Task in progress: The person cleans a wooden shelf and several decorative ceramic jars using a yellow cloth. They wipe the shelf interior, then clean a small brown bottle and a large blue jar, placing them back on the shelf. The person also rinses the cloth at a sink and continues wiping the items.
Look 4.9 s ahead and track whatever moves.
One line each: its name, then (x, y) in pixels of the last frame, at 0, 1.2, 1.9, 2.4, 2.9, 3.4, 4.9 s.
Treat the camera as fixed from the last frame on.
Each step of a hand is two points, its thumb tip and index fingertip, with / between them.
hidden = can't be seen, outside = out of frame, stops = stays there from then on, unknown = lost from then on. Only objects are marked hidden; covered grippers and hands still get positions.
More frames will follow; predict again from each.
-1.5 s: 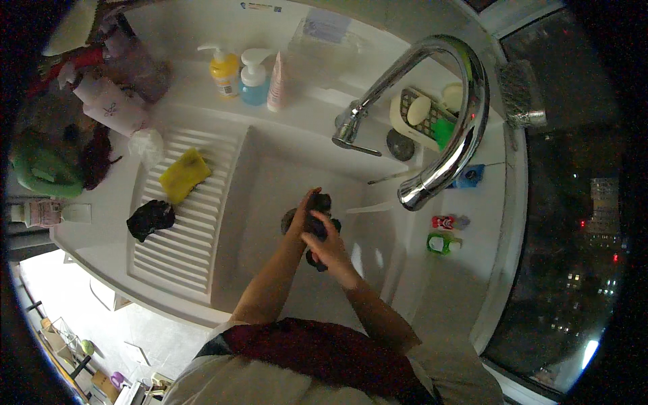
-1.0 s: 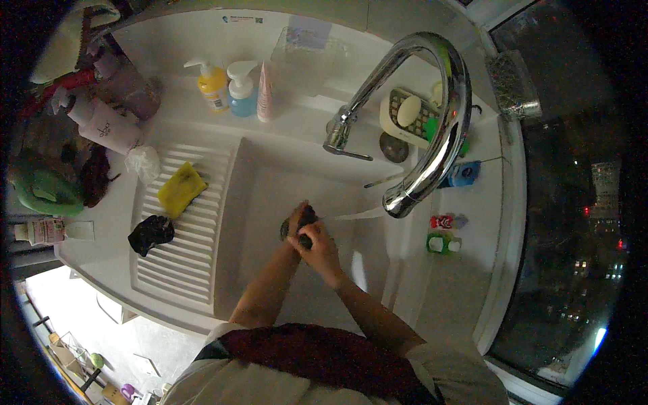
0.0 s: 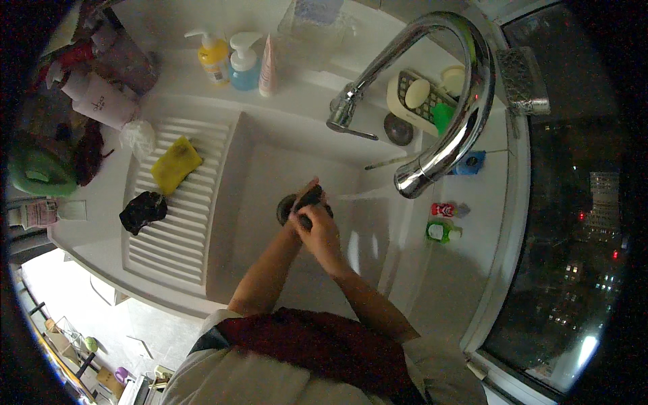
yellow and dark grey cloth: (311, 204) (320, 201) (324, 209) (321, 209) (326, 210) (320, 188) (301, 190)
left hand: (303, 186)/(318, 187) (309, 180)/(319, 185) (299, 177)/(301, 171) (305, 181)/(323, 182) (321, 185)/(330, 189) (318, 178)/(316, 177) (290, 188)/(288, 176)
right hand: (296, 216)/(303, 204) (321, 195)/(325, 200) (337, 219)/(341, 204) (315, 217)/(316, 188) (327, 195)/(333, 201) (334, 182)/(333, 182) (338, 186)/(329, 190)

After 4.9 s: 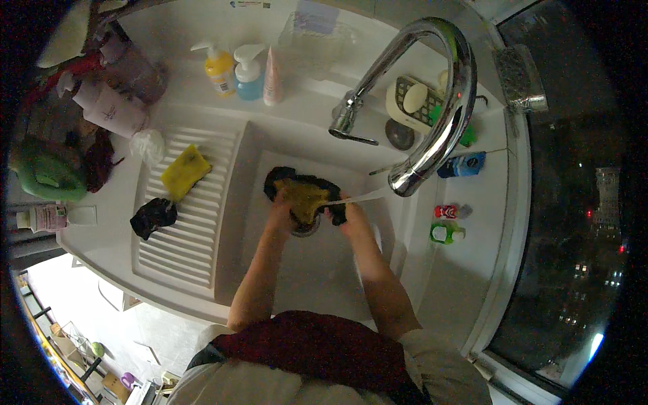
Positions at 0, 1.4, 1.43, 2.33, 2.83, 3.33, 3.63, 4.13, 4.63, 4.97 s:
yellow and dark grey cloth: (305, 195) (324, 211) (324, 215) (331, 218) (324, 210) (318, 224) (324, 216) (319, 207) (331, 204) (347, 191)
left hand: (294, 194)/(292, 183) (321, 186)/(323, 185) (318, 188)/(319, 185) (317, 192)/(327, 197) (306, 186)/(307, 185) (320, 193)/(325, 193) (297, 189)/(312, 190) (320, 206)/(323, 191) (342, 224)/(339, 176) (363, 211)/(355, 170)
right hand: (341, 191)/(333, 195) (320, 222)/(320, 212) (321, 223)/(323, 214) (336, 205)/(341, 201) (331, 223)/(330, 204) (313, 222)/(320, 212) (331, 200)/(338, 195) (339, 219)/(336, 212) (337, 210)/(349, 197) (359, 177)/(360, 179)

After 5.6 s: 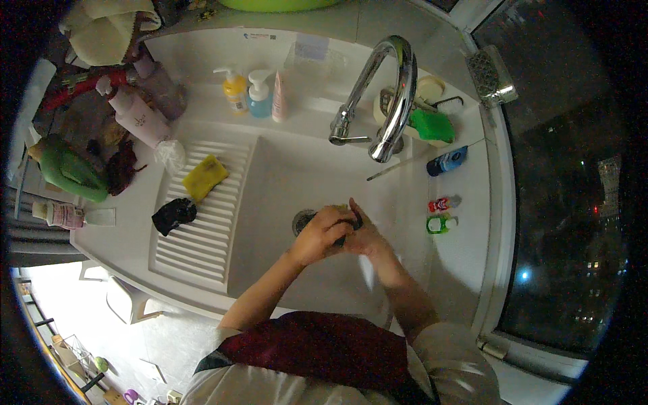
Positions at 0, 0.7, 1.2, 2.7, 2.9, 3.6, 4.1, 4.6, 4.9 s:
yellow and dark grey cloth: (347, 225) (303, 248) (296, 234) (299, 273) (301, 266) (325, 236) (145, 365) (77, 356) (81, 376)
left hand: (346, 240)/(348, 229) (304, 238)/(309, 231) (299, 217)/(301, 212) (313, 259)/(308, 257) (308, 257)/(304, 256) (251, 269)/(256, 252) (106, 384)/(104, 375) (98, 387)/(97, 381) (81, 381)/(82, 379)
right hand: (351, 207)/(335, 214) (295, 251)/(291, 247) (296, 243)/(294, 222) (297, 291)/(301, 289) (297, 294)/(295, 293) (344, 252)/(338, 210) (133, 351)/(141, 357) (70, 350)/(74, 359) (76, 371)/(82, 372)

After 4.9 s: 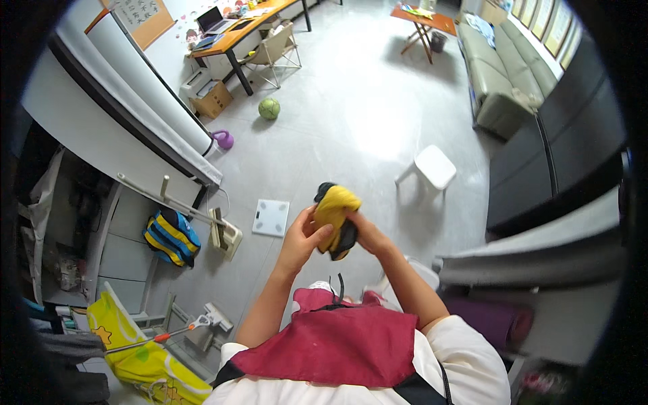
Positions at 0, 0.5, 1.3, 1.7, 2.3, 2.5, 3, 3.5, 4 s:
yellow and dark grey cloth: (335, 218) (331, 77) (334, 17) (337, 4) outside outside outside outside outside
left hand: (328, 225)/(321, 206) (308, 68)/(308, 66) (329, 14)/(335, 20) (329, 1)/(331, 3) outside outside outside outside outside
right hand: (348, 208)/(333, 204) (348, 87)/(342, 77) (337, 13)/(334, 14) (342, 2)/(342, 5) outside outside outside outside outside

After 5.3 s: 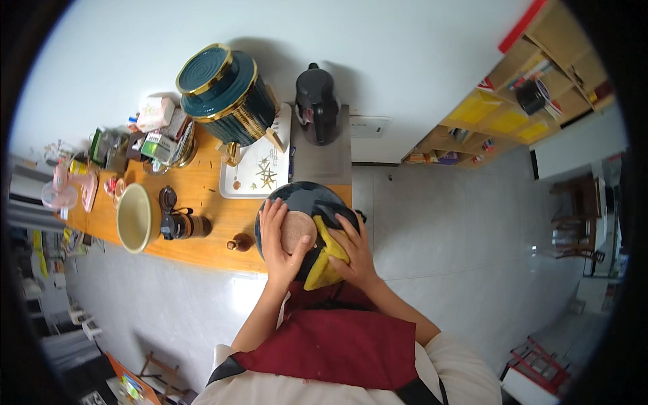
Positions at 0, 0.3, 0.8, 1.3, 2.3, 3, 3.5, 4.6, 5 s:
yellow and dark grey cloth: (326, 253) (321, 207) (352, 225) (315, 205) (354, 226) (311, 261) (310, 265) (318, 270) (288, 255)
left hand: (305, 234)/(287, 206) (313, 237)/(292, 212) (311, 240)/(289, 216) (316, 236)/(293, 213) (304, 240)/(288, 215) (309, 234)/(320, 201) (306, 225)/(308, 198) (306, 223)/(316, 195) (303, 222)/(315, 196)
right hand: (332, 252)/(330, 230) (306, 202)/(290, 192) (339, 221)/(328, 217) (310, 206)/(288, 203) (341, 210)/(328, 202) (326, 258)/(339, 244) (332, 242)/(330, 228) (333, 276)/(354, 266) (270, 256)/(268, 246)

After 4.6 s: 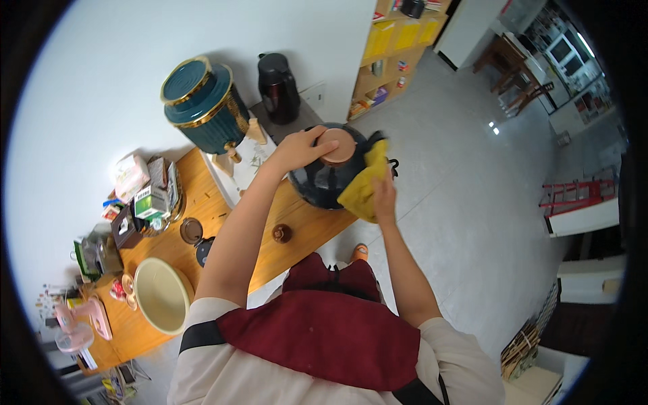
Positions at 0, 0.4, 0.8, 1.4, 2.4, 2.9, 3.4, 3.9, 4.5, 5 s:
yellow and dark grey cloth: (366, 184) (327, 214) (369, 250) (381, 235) (534, 182) (521, 109) (492, 53) (474, 11) outside outside
small brown ceramic bottle: (281, 234) (281, 234) (281, 234) (288, 237) (513, 195) (510, 114) (491, 42) (475, 12) outside outside
left hand: (335, 144)/(323, 132) (334, 143)/(324, 131) (276, 242)/(264, 226) (299, 247)/(285, 226) (523, 189)/(513, 187) (514, 115)/(508, 105) (498, 46)/(490, 35) (487, 18)/(476, 5) outside outside
right hand: (379, 178)/(388, 158) (313, 227)/(306, 220) (377, 241)/(374, 226) (413, 219)/(389, 201) (547, 173)/(537, 155) (528, 110)/(522, 106) (493, 52)/(490, 42) (478, 10)/(464, 2) outside outside

